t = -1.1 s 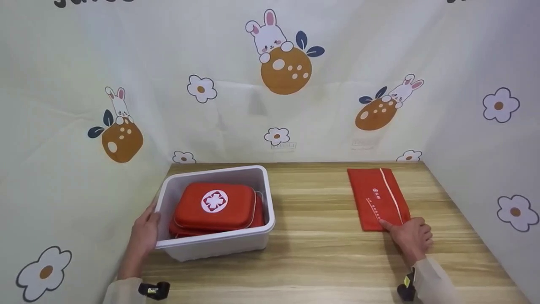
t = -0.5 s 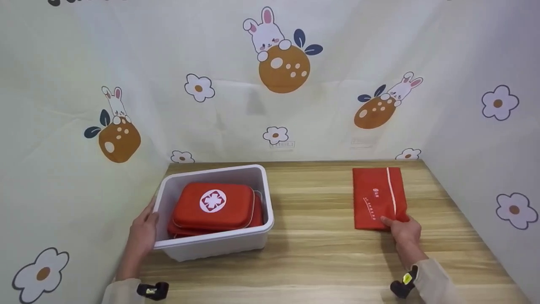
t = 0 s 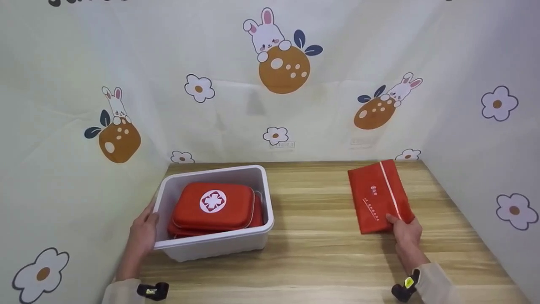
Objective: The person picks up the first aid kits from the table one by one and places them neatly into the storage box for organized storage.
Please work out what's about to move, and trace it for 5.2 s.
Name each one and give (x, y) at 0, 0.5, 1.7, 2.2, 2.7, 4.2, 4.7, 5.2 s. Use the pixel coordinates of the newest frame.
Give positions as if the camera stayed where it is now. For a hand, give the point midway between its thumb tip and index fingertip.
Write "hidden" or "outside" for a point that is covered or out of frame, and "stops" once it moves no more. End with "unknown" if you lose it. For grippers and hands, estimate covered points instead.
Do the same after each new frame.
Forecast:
flat red pouch with white zipper: (381, 197) (378, 197) (351, 193) (338, 187) (315, 180) (238, 179) (219, 194) (218, 203)
right hand: (393, 216) (396, 209) (371, 200) (358, 192) (338, 179) (259, 169) (242, 174) (244, 178)

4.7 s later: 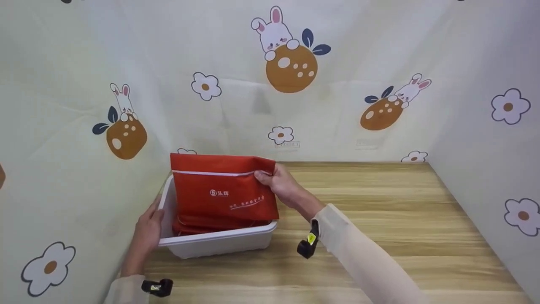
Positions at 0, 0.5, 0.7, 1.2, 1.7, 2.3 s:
flat red pouch with white zipper: (224, 193) (223, 201) (223, 201) (223, 204) (220, 204) (216, 204)
right hand: (248, 172) (249, 177) (258, 175) (251, 189) (237, 205) (234, 203)

